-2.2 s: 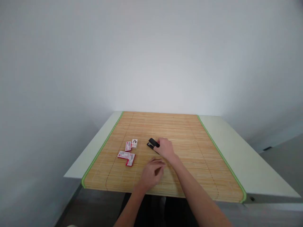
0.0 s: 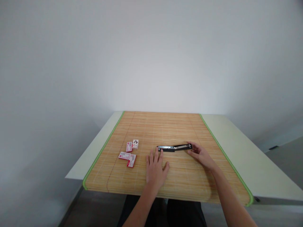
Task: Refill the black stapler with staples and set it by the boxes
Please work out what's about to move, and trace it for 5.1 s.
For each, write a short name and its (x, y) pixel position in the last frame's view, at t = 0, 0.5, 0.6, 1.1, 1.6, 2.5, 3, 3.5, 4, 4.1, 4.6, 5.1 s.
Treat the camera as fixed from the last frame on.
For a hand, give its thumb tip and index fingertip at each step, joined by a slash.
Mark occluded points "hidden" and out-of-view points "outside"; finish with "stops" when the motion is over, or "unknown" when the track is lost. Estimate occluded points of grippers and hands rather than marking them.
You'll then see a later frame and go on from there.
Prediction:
red and white staple box: (132, 161) (132, 160) (135, 161) (168, 165) (168, 166) (166, 167) (161, 167) (161, 167) (165, 167) (166, 167) (169, 167) (170, 167)
left hand: (167, 163)/(164, 149) (135, 165)/(127, 161) (137, 166)/(133, 163) (163, 171)/(166, 162) (164, 174)/(163, 161) (158, 173)/(158, 165) (159, 173)/(158, 164) (159, 173)/(158, 165) (159, 173)/(158, 165) (159, 173)/(158, 165) (161, 173)/(160, 164) (166, 173)/(165, 165)
right hand: (189, 151)/(188, 143) (197, 163)/(200, 154) (195, 166)/(195, 159) (176, 172)/(175, 170) (175, 172)/(174, 159) (170, 167)/(170, 165) (163, 167)/(165, 166) (165, 168)/(166, 166) (174, 165)/(173, 164) (177, 166)/(176, 165) (176, 167)/(177, 167) (169, 166)/(170, 166)

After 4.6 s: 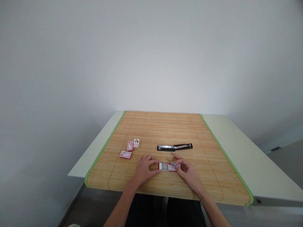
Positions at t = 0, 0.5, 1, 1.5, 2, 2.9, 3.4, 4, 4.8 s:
black stapler: (175, 148) (175, 148) (175, 148) (173, 148) (173, 148) (172, 148) (175, 149) (168, 147) (170, 148)
silver strip of staples: (174, 165) (167, 162) (167, 150) (164, 147) (164, 148) (163, 147) hidden hidden hidden
left hand: (161, 172)/(160, 163) (167, 172)/(166, 164) (160, 155)/(158, 150) (162, 152)/(161, 146) (162, 152)/(161, 147) (162, 152)/(162, 146) (162, 152)/(162, 146) (162, 152)/(162, 146) (172, 176)/(174, 164)
right hand: (176, 167)/(177, 167) (169, 165)/(170, 165) (171, 154)/(171, 152) (169, 148)/(167, 147) (168, 148)/(166, 147) (167, 151)/(164, 149) (192, 151)/(189, 142) (167, 147)/(166, 143) (172, 151)/(170, 143)

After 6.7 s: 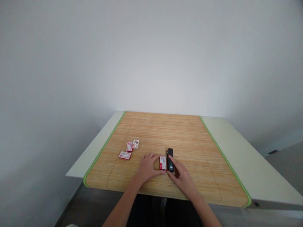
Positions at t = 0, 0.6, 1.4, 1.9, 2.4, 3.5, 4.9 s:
red and white staple box: (125, 155) (125, 155) (125, 155) (125, 155) (125, 156) (154, 160) (165, 164)
red and white staple box: (129, 147) (129, 147) (129, 147) (129, 147) (129, 147) (129, 147) (137, 154)
left hand: (165, 172)/(162, 157) (166, 172)/(164, 157) (166, 173)/(164, 157) (152, 163)/(150, 153) (127, 159)/(120, 151) (157, 168)/(154, 154) (139, 157)/(135, 151)
right hand: (170, 172)/(170, 156) (172, 172)/(171, 156) (173, 173)/(171, 157) (173, 173)/(179, 154) stops

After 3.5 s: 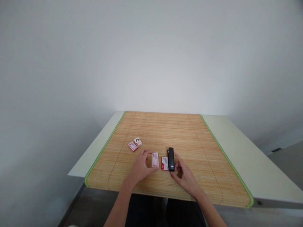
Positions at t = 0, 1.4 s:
red and white staple box: (155, 160) (165, 163)
red and white staple box: (133, 146) (138, 154)
left hand: (157, 168)/(155, 154) (140, 157)/(136, 150)

